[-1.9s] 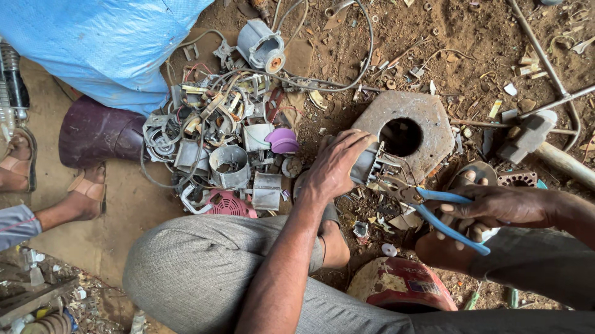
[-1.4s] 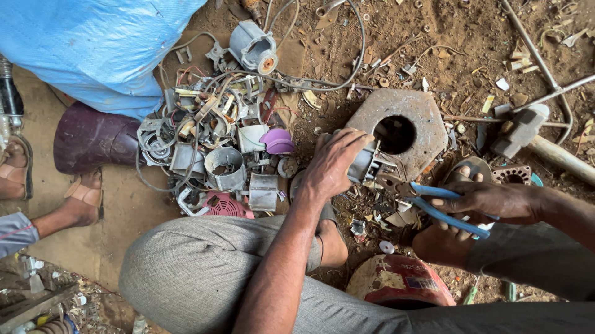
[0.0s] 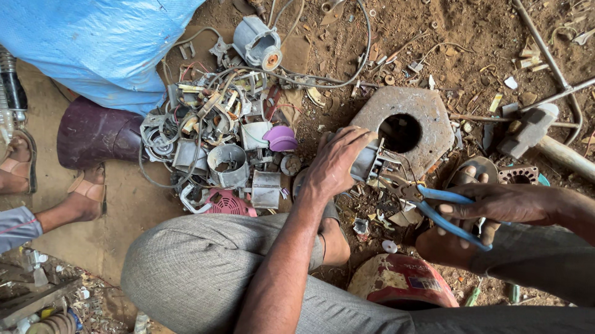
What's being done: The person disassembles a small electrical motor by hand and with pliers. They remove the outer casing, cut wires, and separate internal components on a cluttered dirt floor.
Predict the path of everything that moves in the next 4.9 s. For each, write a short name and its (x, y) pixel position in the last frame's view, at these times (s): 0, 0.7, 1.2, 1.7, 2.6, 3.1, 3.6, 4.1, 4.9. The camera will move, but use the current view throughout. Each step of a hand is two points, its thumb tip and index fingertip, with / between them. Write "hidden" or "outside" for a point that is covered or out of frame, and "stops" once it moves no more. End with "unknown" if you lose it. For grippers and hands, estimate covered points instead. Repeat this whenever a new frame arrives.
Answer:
small grey electric motor with wires: (368, 161) (367, 161) (365, 161) (367, 156) (369, 149) (407, 137) (418, 135) (420, 130) (413, 140)
blue-handled pliers: (428, 200) (422, 202) (417, 198) (416, 224) (518, 168) (509, 164) (510, 163) (509, 169) (515, 168)
left hand: (345, 167)/(372, 135) (347, 169)/(371, 135) (354, 171)/(373, 134) (374, 178)/(372, 130) (377, 174)/(368, 120) (418, 171)/(400, 109) (431, 168)/(416, 111) (432, 160)/(415, 108) (383, 151)/(405, 103)
right hand: (444, 208)/(448, 206) (435, 213)/(441, 234) (426, 225)/(426, 212) (427, 237)/(432, 217) (539, 182)/(538, 166) (528, 180)/(535, 170) (526, 181)/(543, 185) (522, 181)/(536, 180) (537, 188)/(539, 166)

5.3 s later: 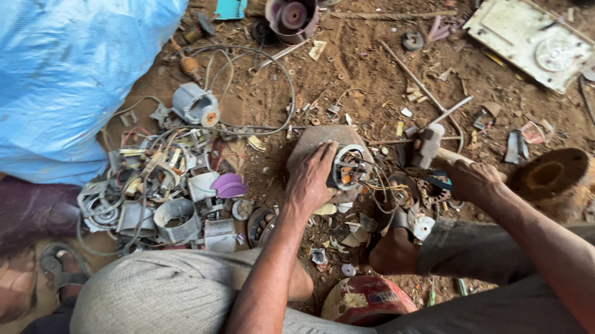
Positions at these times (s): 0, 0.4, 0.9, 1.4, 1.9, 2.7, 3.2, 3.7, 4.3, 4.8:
small grey electric motor with wires: (346, 167) (347, 169) (348, 169) (343, 175) (342, 154) stops
blue-handled pliers: (437, 180) (476, 169) (477, 181) (459, 186) stops
screwdriver with dark green handle: hidden hidden hidden hidden hidden (466, 262) (468, 261) (525, 254) (554, 267) (536, 234)
left hand: (340, 193)/(332, 141) (337, 188)/(332, 140) (334, 186)/(332, 140) (329, 190)/(322, 145) (281, 196)/(282, 168) (301, 177)/(302, 155) (317, 181)/(315, 162) (305, 185)/(307, 165) (300, 185)/(301, 166) (338, 169)/(333, 145)
right hand: (458, 189)/(449, 172) (506, 190)/(500, 170) (485, 180)/(486, 176) (454, 180)/(446, 146) (437, 220)/(437, 201) (447, 298)/(439, 287) (467, 273)/(472, 271) (525, 266)/(517, 250) (555, 270)/(540, 260) (565, 269)/(544, 240)

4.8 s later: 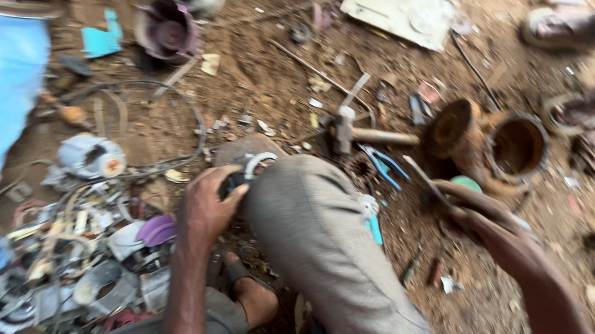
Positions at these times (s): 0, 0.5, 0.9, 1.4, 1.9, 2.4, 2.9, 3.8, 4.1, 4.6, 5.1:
small grey electric motor with wires: (253, 172) (253, 172) (273, 185) (273, 179) (270, 177) (271, 176) (270, 176) (277, 178) stops
screwdriver with dark green handle: (432, 188) (379, 270) (320, 219) (308, 204) (299, 206) (303, 204) (297, 206) (301, 204) (313, 203) (297, 206) (295, 201)
left hand: (247, 184)/(237, 162) (289, 259)/(300, 241) (256, 211)/(247, 186) (268, 206)/(255, 183) (271, 205)/(256, 181) (269, 204)/(258, 180) (271, 206)/(256, 179) (273, 211)/(240, 166) (282, 213)/(250, 159) (280, 203)/(247, 159) (281, 203)/(249, 160)
right hand: (461, 211)/(442, 190) (379, 258)/(355, 226) (325, 224)/(298, 203) (322, 216)/(303, 199) (308, 218)/(290, 199) (316, 219)/(301, 203) (311, 219)/(288, 199) (307, 215)/(291, 196) (321, 189)/(311, 198) (303, 209)/(308, 205) (302, 203)/(300, 190)

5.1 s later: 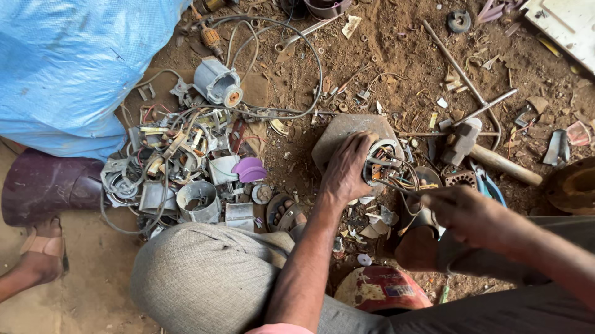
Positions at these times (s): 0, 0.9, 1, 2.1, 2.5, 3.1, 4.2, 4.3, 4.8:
left hand: (381, 189)/(372, 135) (381, 185)/(376, 134) (382, 187)/(377, 137) (384, 186)/(375, 133) (381, 186)/(374, 133) (378, 180)/(375, 131) (370, 194)/(361, 132) (366, 193)/(356, 133) (357, 178)/(366, 142)
right hand: (425, 201)/(423, 186) (421, 215)/(416, 209) (433, 225)/(418, 207) (418, 213)/(411, 200) (430, 218)/(423, 206) (440, 231)/(421, 195) (421, 214)/(417, 183) (422, 215)/(416, 178) (434, 204)/(432, 188)

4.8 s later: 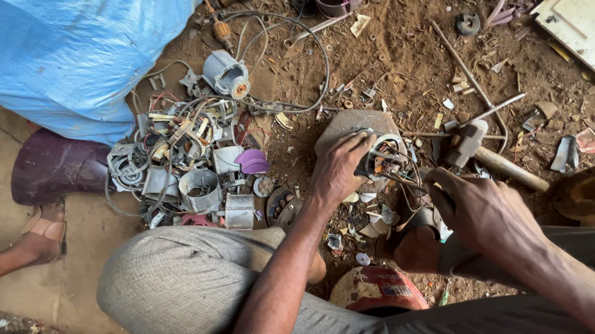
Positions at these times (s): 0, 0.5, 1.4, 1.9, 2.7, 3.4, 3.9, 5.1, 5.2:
screwdriver with dark green handle: (428, 191) (424, 186) (424, 183) (424, 185) (423, 189) (426, 187) (429, 189) (458, 198) (460, 198)
left hand: (361, 170)/(371, 134) (361, 171)/(368, 136) (360, 175)/(367, 134) (370, 179)/(370, 149) (375, 178)/(381, 163) (376, 177)/(379, 164) (375, 178)/(379, 166) (371, 167)/(363, 167) (371, 167)/(366, 168)
right hand: (436, 195)/(434, 180) (441, 204)/(435, 172) (440, 198)/(430, 170) (441, 202)/(425, 171) (427, 204)/(421, 167) (437, 202)/(421, 165) (433, 205)/(418, 166) (462, 205)/(462, 173) (456, 205)/(457, 171)

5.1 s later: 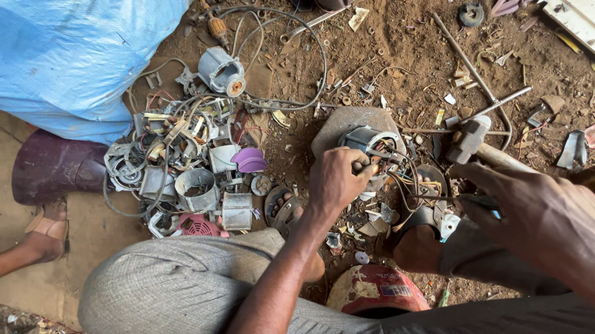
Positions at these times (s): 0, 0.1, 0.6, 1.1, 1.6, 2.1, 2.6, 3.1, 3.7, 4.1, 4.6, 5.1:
small grey electric motor with wires: (371, 150) (371, 149) (368, 150) (376, 151) (376, 154) (328, 148) (306, 149) (307, 148) (306, 147) (300, 149) (301, 152) (311, 153)
screwdriver with dark green handle: (459, 199) (461, 199) (482, 198) (480, 199) (470, 194) (482, 132) (471, 175) (450, 175) (452, 185) (445, 175) (438, 179) (443, 189)
left hand: (371, 165)/(363, 165) (371, 165)/(365, 166) (384, 231)/(380, 224) (373, 180)/(367, 121) (384, 178)/(375, 128) (353, 166)/(343, 132) (285, 138)/(294, 126) (274, 139)/(291, 127) (272, 139)/(289, 127) (261, 138)/(295, 126) (252, 136)/(304, 124) (283, 145)/(293, 131)
right hand: (463, 206)/(464, 172) (457, 206)/(458, 171) (481, 200)/(478, 169) (486, 203)/(487, 177) (481, 204)/(480, 196) (499, 149)/(501, 132) (482, 177)/(485, 182) (480, 184)/(464, 168) (473, 188)/(459, 168) (477, 188)/(453, 164) (465, 189)/(445, 177) (446, 189)/(438, 179)

